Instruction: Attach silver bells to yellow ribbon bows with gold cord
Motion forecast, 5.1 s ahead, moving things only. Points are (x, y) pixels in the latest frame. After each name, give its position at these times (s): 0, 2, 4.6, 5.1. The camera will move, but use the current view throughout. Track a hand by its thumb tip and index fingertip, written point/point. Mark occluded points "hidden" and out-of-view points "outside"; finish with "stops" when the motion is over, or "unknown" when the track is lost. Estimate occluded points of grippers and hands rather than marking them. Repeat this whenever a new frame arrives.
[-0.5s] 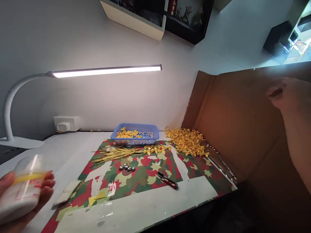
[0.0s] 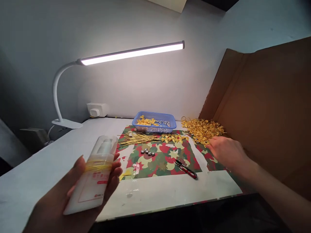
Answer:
white bottle wound with gold thread: hidden (94, 201) (241, 140) (241, 140)
red and black thread snips: (186, 170) (148, 190) (180, 170) (180, 170)
right hand: (207, 149)/(210, 156) (156, 184)/(146, 196) (258, 163)/(254, 159) (245, 195)/(244, 194)

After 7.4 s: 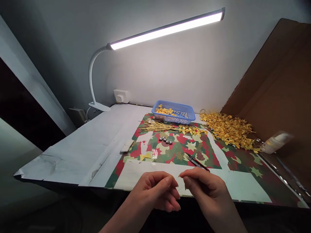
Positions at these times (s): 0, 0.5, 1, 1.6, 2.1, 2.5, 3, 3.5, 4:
length of thin gold thread: (180, 177) (182, 175) (187, 185) (190, 184) (192, 181) (174, 190) (176, 195) (176, 195) (170, 188)
left hand: (177, 175)/(180, 191) (170, 168)/(184, 196) (185, 188)/(178, 199) (185, 183)/(176, 198) (179, 180)/(170, 201) (180, 186)/(168, 208) (184, 204)/(174, 212) (174, 194)/(174, 201) (172, 183)/(164, 207)
right hand: (184, 178)/(178, 183) (192, 172)/(186, 175) (194, 172)/(188, 171) (201, 174)/(194, 170) (199, 172)/(193, 164) (174, 196)/(171, 197) (183, 191)/(185, 207) (180, 192)/(180, 207) (176, 196)/(173, 183)

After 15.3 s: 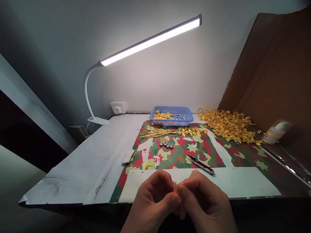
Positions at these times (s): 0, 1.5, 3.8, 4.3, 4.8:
length of thin gold thread: (177, 187) (175, 192) (176, 150) (182, 163) hidden
left hand: (182, 190)/(174, 196) (168, 187)/(175, 184) unknown

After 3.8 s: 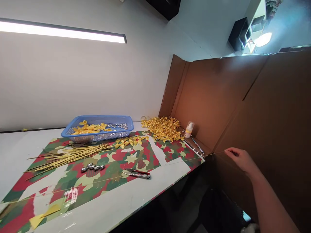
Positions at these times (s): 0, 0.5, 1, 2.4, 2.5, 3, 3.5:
length of thin gold thread: (114, 178) (124, 191) hidden (136, 183) (136, 183) (149, 172) (140, 178)
sewing needle: hidden hidden hidden (165, 134) (168, 130) (167, 123) (148, 115)
right hand: (223, 150)/(225, 152) (217, 170)/(219, 169) (186, 178)/(182, 174) (165, 131)/(168, 134) (167, 127)/(170, 131) (163, 123)/(164, 130) (144, 117)/(149, 125)

